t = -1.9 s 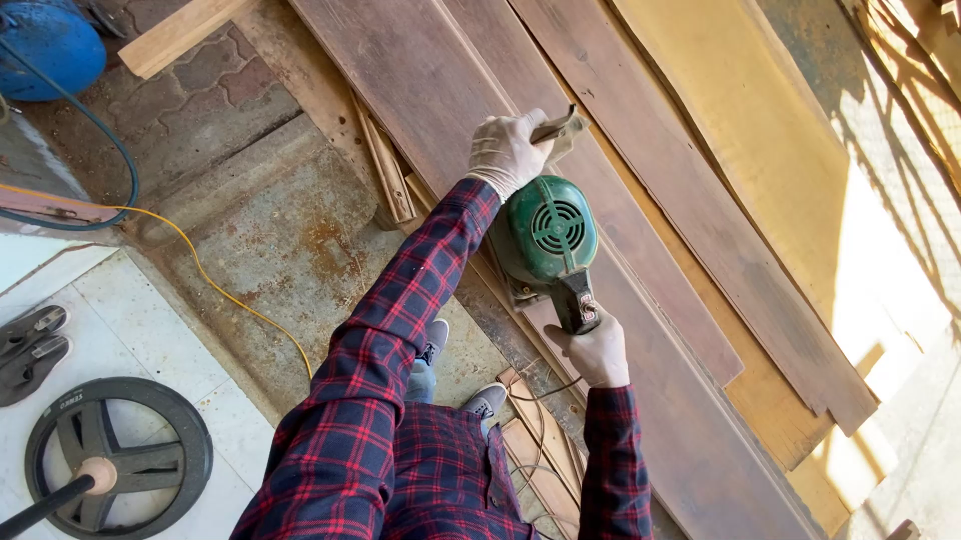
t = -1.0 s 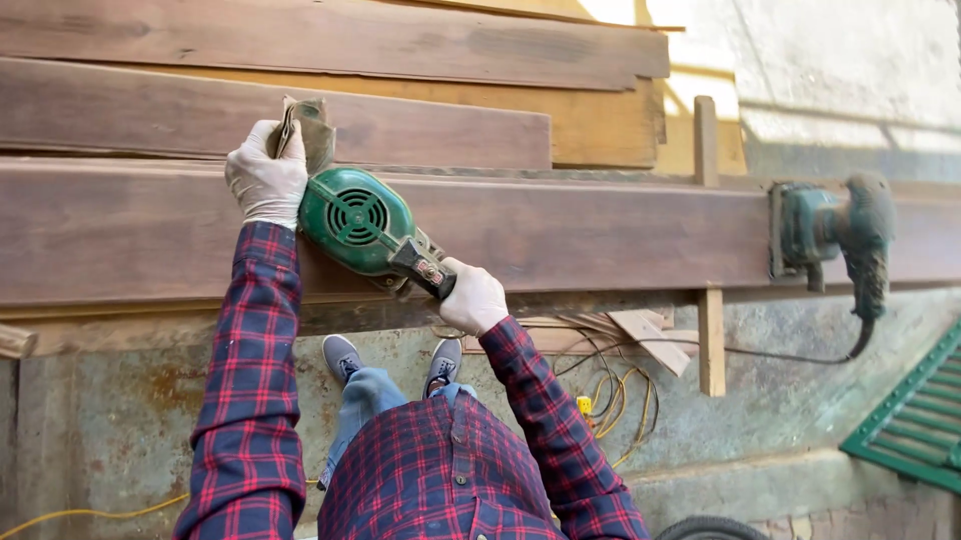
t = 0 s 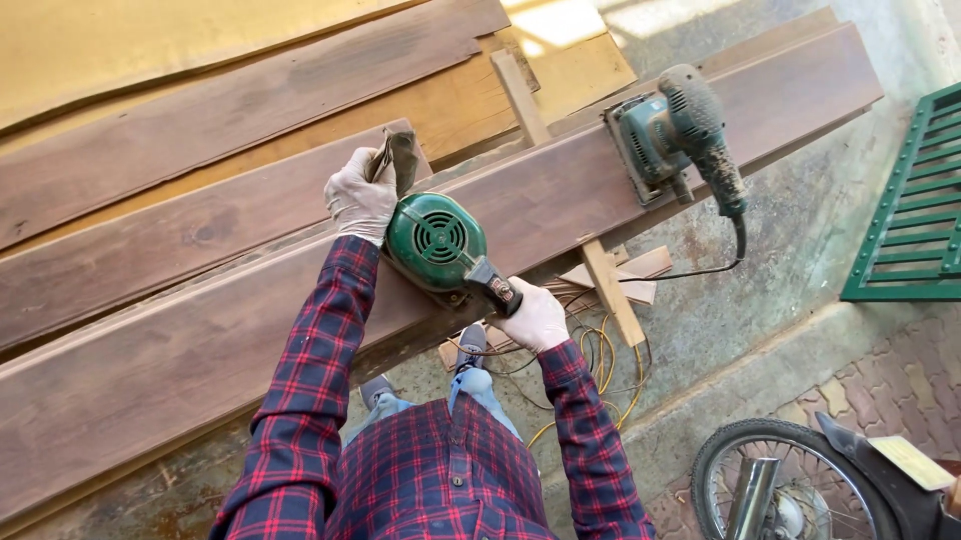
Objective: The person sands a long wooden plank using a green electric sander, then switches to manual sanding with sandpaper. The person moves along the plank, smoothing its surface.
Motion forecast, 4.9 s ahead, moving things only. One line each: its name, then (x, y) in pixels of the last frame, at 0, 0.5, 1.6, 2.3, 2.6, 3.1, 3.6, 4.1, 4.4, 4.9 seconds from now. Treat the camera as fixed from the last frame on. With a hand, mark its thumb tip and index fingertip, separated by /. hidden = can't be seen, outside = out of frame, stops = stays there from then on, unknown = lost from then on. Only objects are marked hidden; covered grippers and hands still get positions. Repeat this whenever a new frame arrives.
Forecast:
green electric sander: (440, 247) (571, 214) (573, 195) (413, 280) (349, 310) (255, 351) (278, 335) (415, 266) (502, 238) (595, 209)
folded sandpaper: (396, 158) (548, 122) (559, 102) (369, 192) (297, 222) (193, 264) (219, 243) (380, 173) (477, 147) (583, 117)
left hand: (389, 159)/(381, 158) (540, 120)/(533, 120) (553, 101)/(544, 102) (362, 194)/(355, 192) (288, 223)/(281, 223) (179, 261)/(173, 263) (204, 238)/(198, 245) (370, 163)/(363, 167) (470, 141)/(463, 143) (577, 114)/(571, 111)
right hand: (486, 321)/(499, 294) (601, 288)/(612, 263) (595, 277)/(604, 253) (459, 359)/(468, 327) (403, 388)/(414, 354) (323, 425)/(336, 388) (344, 408)/(360, 375) (462, 343)/(475, 319) (535, 319)/(549, 296) (616, 287)/(626, 261)

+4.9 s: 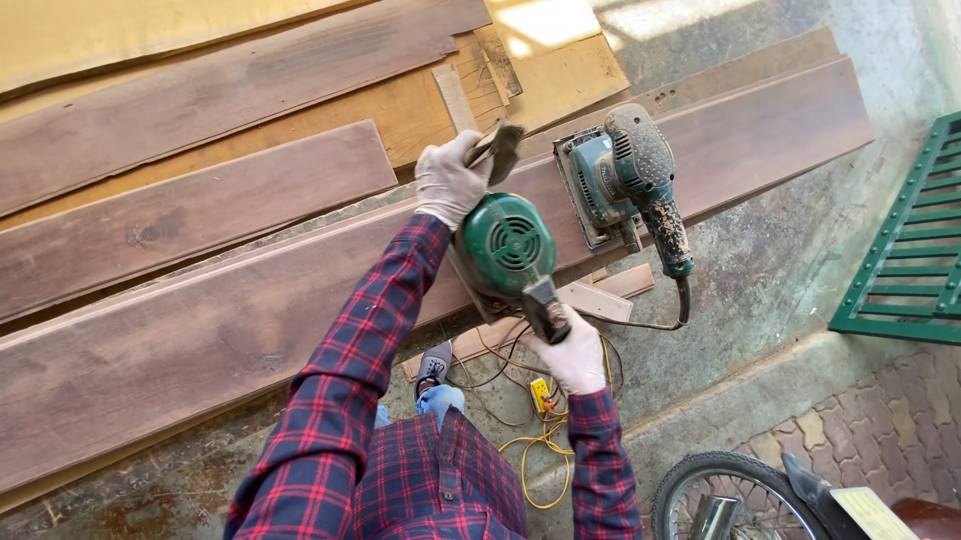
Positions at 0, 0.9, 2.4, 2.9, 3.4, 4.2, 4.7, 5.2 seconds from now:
green electric sander: (506, 252) (524, 233) (85, 419) outside outside outside (95, 471) (294, 397)
folded sandpaper: (499, 150) (492, 139) outside outside outside outside outside (175, 365)
left hand: (491, 146)/(486, 143) (492, 140)/(478, 144) outside outside outside outside outside (189, 372)/(169, 378)
right hand: (523, 338)/(541, 309) (558, 311)/(567, 280) (175, 452)/(167, 407) (79, 480)/(76, 432) outside outside/(64, 505) (192, 485)/(185, 442) (380, 424)/(374, 382)

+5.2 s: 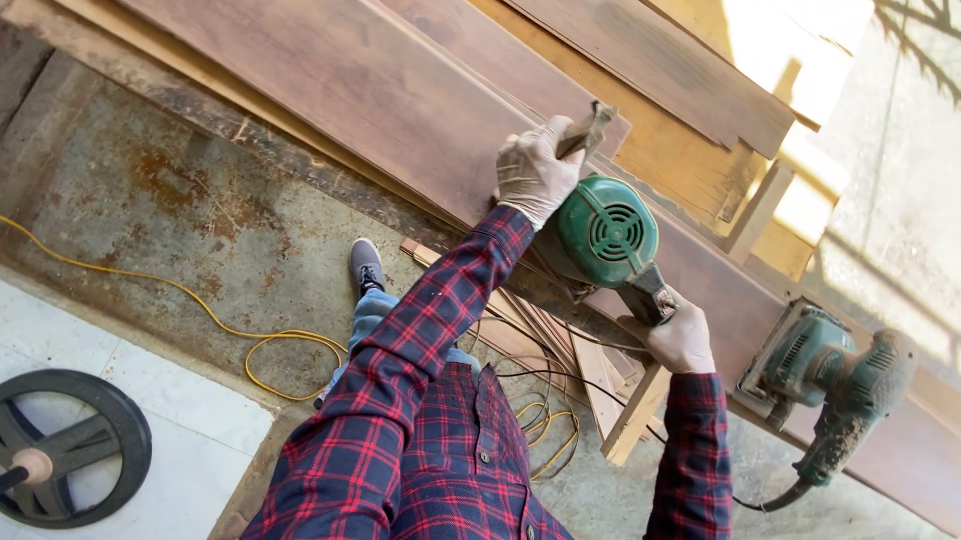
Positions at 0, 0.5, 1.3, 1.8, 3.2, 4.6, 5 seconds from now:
green electric sander: (605, 239) (700, 309) (658, 284) (533, 226) (239, 76) (496, 185) (610, 262)
folded sandpaper: (589, 131) (698, 219) (644, 190) (487, 131) outside (463, 70) (608, 154)
left hand: (583, 144)/(572, 132) (690, 235)/(679, 216) (640, 206)/(620, 188) (495, 152)/(468, 134) outside (466, 83)/(450, 63) (605, 164)/(590, 147)
right hand: (622, 319)/(640, 289) (703, 375)/(722, 345) (672, 353)/(691, 328) (568, 303)/(591, 271) (301, 161)/(324, 132) (518, 270)/(541, 250) (610, 344)/(633, 332)

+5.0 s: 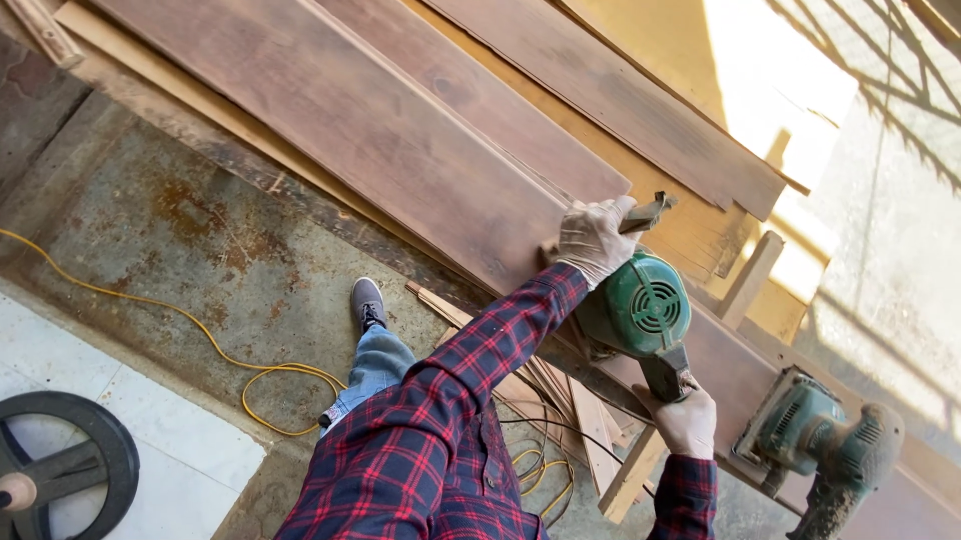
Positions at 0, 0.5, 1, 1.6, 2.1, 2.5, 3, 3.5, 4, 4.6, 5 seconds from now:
green electric sander: (641, 310) (740, 406) (783, 429) (699, 335) (571, 258) (534, 228) (467, 192) (377, 125) (246, 9) outside (256, 2)
folded sandpaper: (646, 214) (786, 320) (856, 362) (747, 247) (598, 157) (558, 125) (472, 80) (353, 1) outside outside outside
left hand: (643, 222)/(630, 207) (781, 332)/(773, 314) (842, 360)/(837, 354) (741, 254)/(732, 241) (590, 166)/(581, 158) (552, 135)/(546, 125) (467, 88)/(459, 82) (353, 12)/(341, 7) outside outside outside
right hand: (637, 388)/(658, 377) (706, 475)/(723, 476) (722, 485)/(732, 488) (666, 412)/(681, 417) (555, 344)/(575, 344) (520, 319)/(539, 325) (467, 288)/(490, 289) (395, 224)/(420, 221) (271, 112)/(299, 104) (188, 59)/(228, 47) (269, 109)/(302, 113)

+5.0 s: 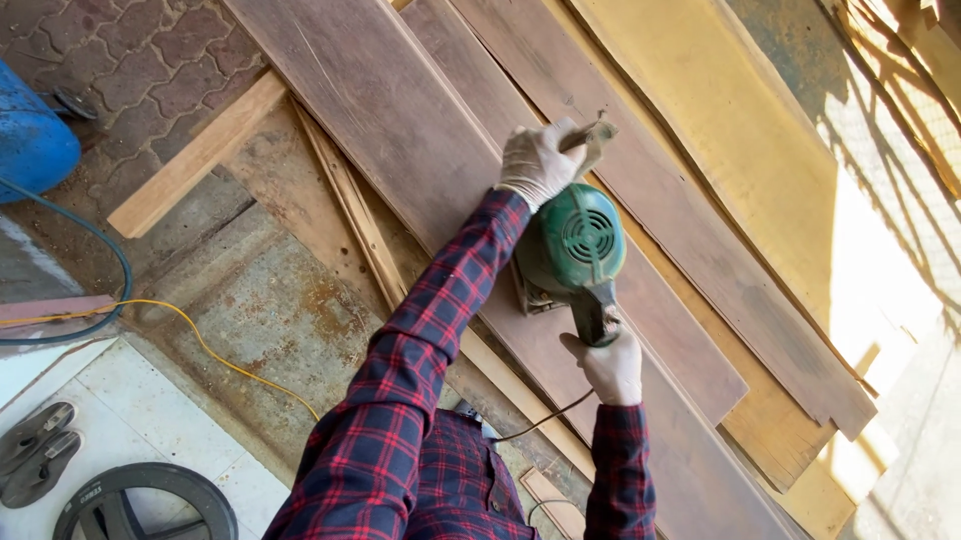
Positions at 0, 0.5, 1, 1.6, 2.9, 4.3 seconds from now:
green electric sander: (574, 247) (645, 333) (668, 379) (582, 296) (467, 257) (676, 416)
folded sandpaper: (589, 141) (672, 237) (698, 287) (595, 191) (451, 143) (720, 329)
left hand: (584, 143)/(573, 144) (672, 247)/(657, 236) (697, 299)/(682, 282) (596, 206)/(580, 197) (443, 143)/(440, 140) (720, 338)/(709, 324)
right hand: (563, 339)/(583, 342) (625, 417)/(638, 424) (648, 459)/(660, 463) (575, 386)/(591, 384) (482, 355)/(500, 338) (644, 500)/(657, 500)

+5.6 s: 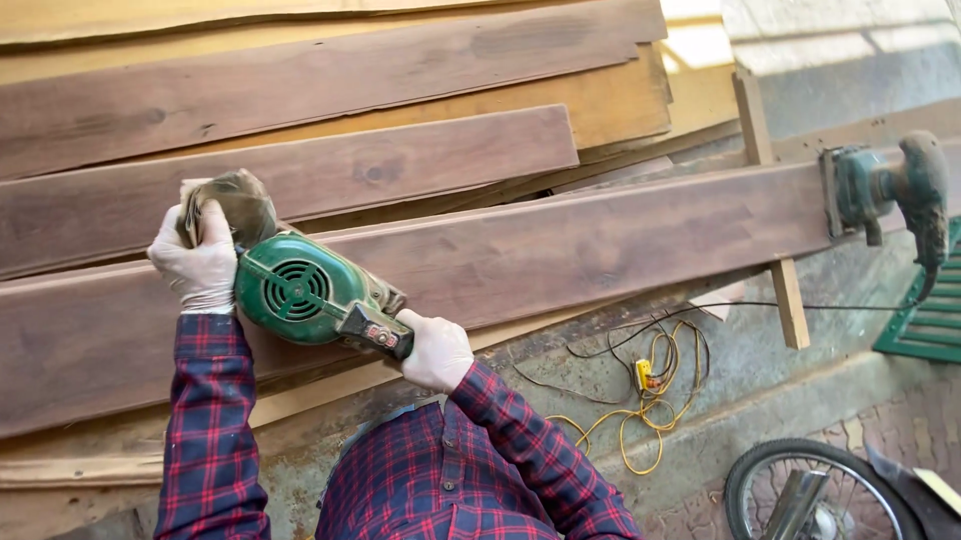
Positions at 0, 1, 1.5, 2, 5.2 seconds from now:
green electric sander: (305, 294) (686, 227) (789, 209) (886, 195) (848, 201)
folded sandpaper: (230, 206) (622, 147) (719, 136) (807, 133) (478, 205)
left hand: (210, 202)/(209, 207) (617, 139)/(609, 138) (713, 134)/(709, 132) (802, 133)/(799, 126) (470, 204)/(461, 202)
right hand: (389, 355)/(395, 325) (652, 314)/(660, 288) (767, 287)/(723, 289) (860, 268)/(798, 272) unknown

